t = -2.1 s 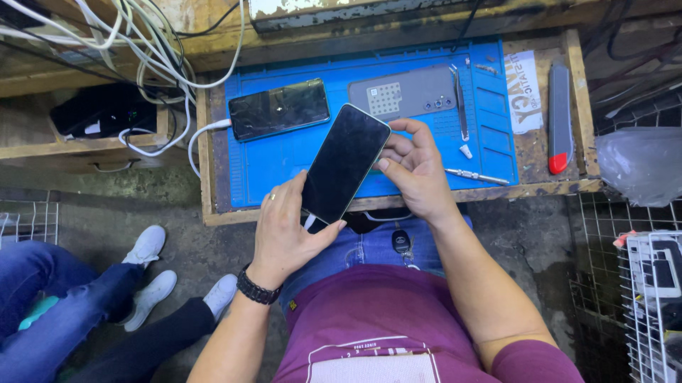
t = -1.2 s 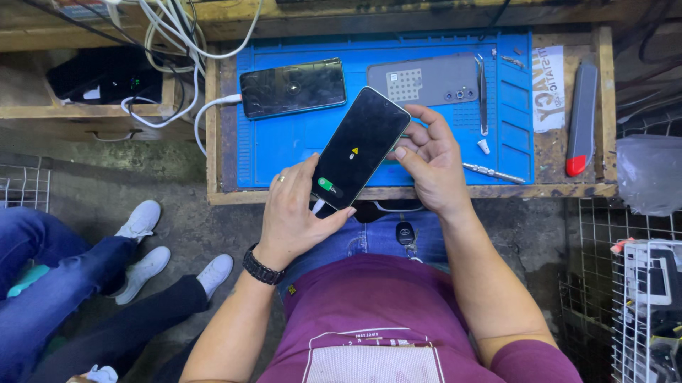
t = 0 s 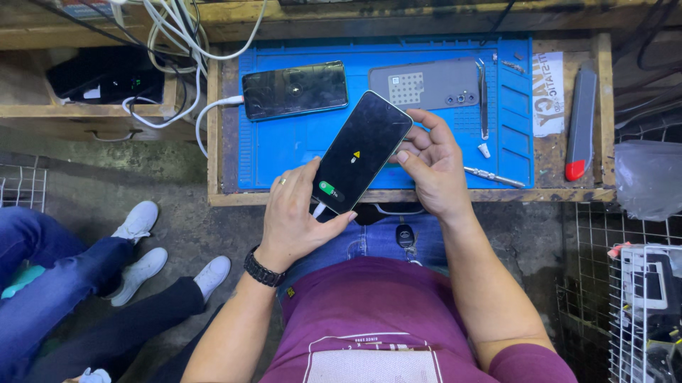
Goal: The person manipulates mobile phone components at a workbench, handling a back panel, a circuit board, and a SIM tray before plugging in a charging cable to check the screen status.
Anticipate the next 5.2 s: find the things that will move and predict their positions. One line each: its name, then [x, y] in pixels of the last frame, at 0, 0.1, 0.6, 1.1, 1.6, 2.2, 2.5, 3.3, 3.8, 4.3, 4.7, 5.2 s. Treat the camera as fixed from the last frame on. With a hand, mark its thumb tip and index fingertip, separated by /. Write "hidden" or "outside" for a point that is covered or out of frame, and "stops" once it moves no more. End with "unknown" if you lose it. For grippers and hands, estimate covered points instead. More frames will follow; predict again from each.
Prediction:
green-edged smartphone with open back: [361, 152] [362, 153] [360, 163] [375, 177] [381, 180] [381, 177] [360, 163] [370, 153] [368, 146] stops
white charging cable: [319, 211] [319, 211] [316, 223] [330, 258] [338, 258] [334, 255] [317, 216] hidden hidden hidden hidden hidden
left hand: [351, 217]/[317, 158] [351, 217]/[317, 158] [350, 227]/[316, 167] [335, 222]/[366, 215] [332, 212]/[378, 213] [351, 220]/[371, 197] [355, 216]/[321, 161] [372, 208]/[336, 149] [375, 201]/[338, 145] stops
right hand: [400, 153]/[408, 112] [399, 153]/[408, 112] [404, 153]/[409, 116] [405, 154]/[409, 119] [399, 159]/[405, 117] [409, 159]/[411, 120] [417, 148]/[424, 110] [399, 163]/[420, 100] [398, 155]/[392, 142] stops

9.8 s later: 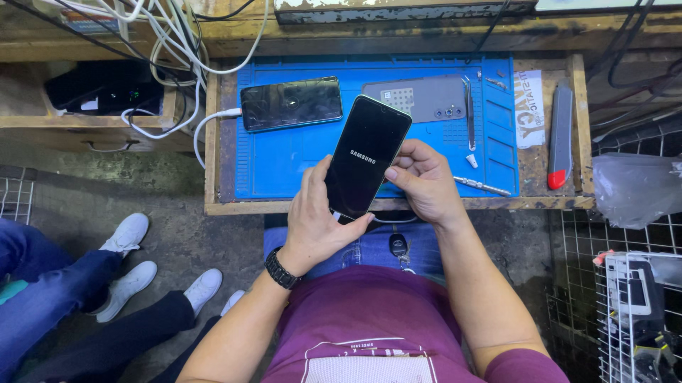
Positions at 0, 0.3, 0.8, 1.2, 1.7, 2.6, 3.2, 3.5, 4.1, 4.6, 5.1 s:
green-edged smartphone with open back: [367, 157] [367, 158] [365, 157] [349, 147] [330, 150] [333, 157] [339, 157] [344, 158] [409, 164] [420, 155] [419, 156]
white charging cable: [336, 216] [336, 216] [323, 232] [311, 246] [299, 243] [304, 246] [314, 247] [323, 244] [369, 211] [353, 203] [349, 199]
left hand: [370, 217]/[327, 154] [370, 218]/[327, 154] [375, 210]/[330, 153] [332, 202]/[338, 158] [282, 174]/[340, 162] [290, 181]/[341, 167] [303, 189]/[347, 170] [321, 197]/[352, 174] [407, 214]/[379, 150] [370, 210]/[364, 190] [362, 200]/[362, 193]
right hand: [389, 171]/[388, 149] [390, 171]/[388, 150] [390, 171]/[387, 149] [394, 161]/[387, 146] [395, 160]/[387, 147] [391, 161]/[384, 148] [392, 163]/[384, 149] [397, 170]/[390, 132] [431, 165]/[444, 99] [438, 153]/[465, 98] [435, 154]/[465, 102]

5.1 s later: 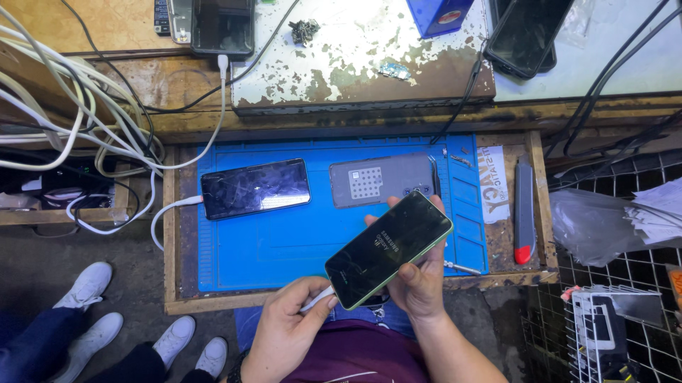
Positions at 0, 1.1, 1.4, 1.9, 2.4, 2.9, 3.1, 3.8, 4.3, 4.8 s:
green-edged smartphone with open back: [388, 250] [403, 236] [398, 241] [362, 255] [320, 240] [321, 251] [327, 248] stops
white charging cable: [318, 299] [299, 291] [271, 265] [295, 278] [261, 322] [247, 326] [245, 325] [243, 318] stops
small blue circuit board: [394, 70] [394, 70] [394, 70] [394, 70] [394, 70] [394, 70] [394, 70] [401, 78] [392, 100] [396, 90]
left hand: [332, 300]/[332, 289] [317, 295]/[317, 284] [276, 269]/[280, 253] [317, 288]/[321, 256] [268, 259]/[270, 234] [258, 258]/[259, 235] [258, 258]/[259, 236] stops
right hand: [402, 270]/[432, 198] [421, 251]/[442, 192] [418, 261]/[440, 194] [345, 278]/[387, 191] [316, 271]/[289, 206] [331, 252]/[304, 215] [400, 108]/[400, 97] [419, 71]/[416, 79] [410, 91]/[408, 99] [412, 88]/[408, 91]

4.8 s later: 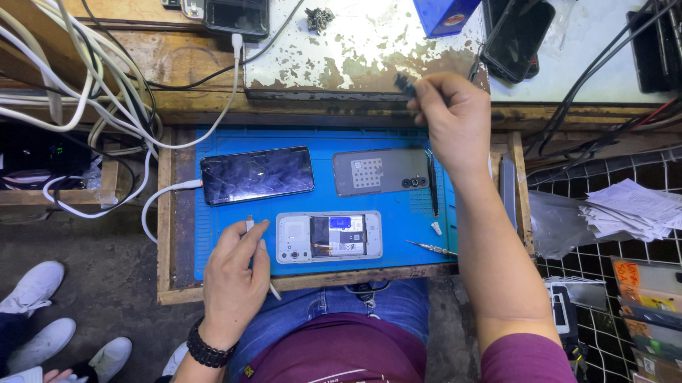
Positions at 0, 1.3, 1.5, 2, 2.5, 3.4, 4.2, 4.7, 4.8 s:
white charging cable: [274, 290] [322, 315] [295, 326] stops
small blue circuit board: [406, 84] hidden hidden hidden hidden hidden hidden [403, 67] [403, 67]
silver precision screwdriver: [433, 248] [433, 248] [433, 248] [433, 248] [433, 257] [418, 207] [415, 205] [412, 207] [407, 210]
left hand: [262, 247]/[265, 223] [310, 343]/[322, 336] [310, 317]/[314, 292] [296, 269]/[287, 222] [301, 268]/[286, 219] stops
right hand: [419, 84]/[414, 87] [463, 260]/[461, 247] [455, 273]/[453, 257] [439, 240]/[445, 228] [443, 261]/[445, 253] [409, 209]/[429, 195] [406, 207]/[420, 191] [402, 210]/[417, 192] [394, 211]/[410, 194]

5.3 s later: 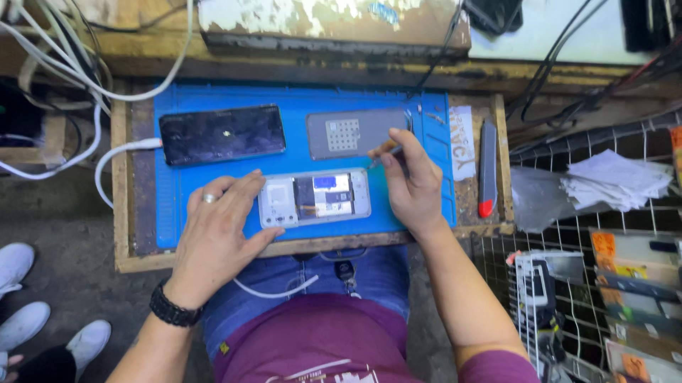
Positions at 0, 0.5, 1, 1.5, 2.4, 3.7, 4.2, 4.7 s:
silver precision screwdriver: [389, 152] [387, 153] [385, 149] [382, 149] [390, 160] [384, 168] [370, 173] [371, 166]
left hand: [279, 232]/[263, 179] [277, 233]/[261, 179] [278, 230]/[262, 176] [277, 228]/[263, 174] [368, 177]/[362, 172] [287, 217]/[282, 186] [283, 233]/[274, 186] [282, 236]/[271, 190]
right hand: [384, 156]/[391, 133] [376, 155]/[384, 136] [375, 155]/[385, 130] [376, 154]/[382, 129] [387, 166]/[398, 140] [378, 171]/[400, 145] [365, 174]/[376, 153] [366, 171]/[369, 147]

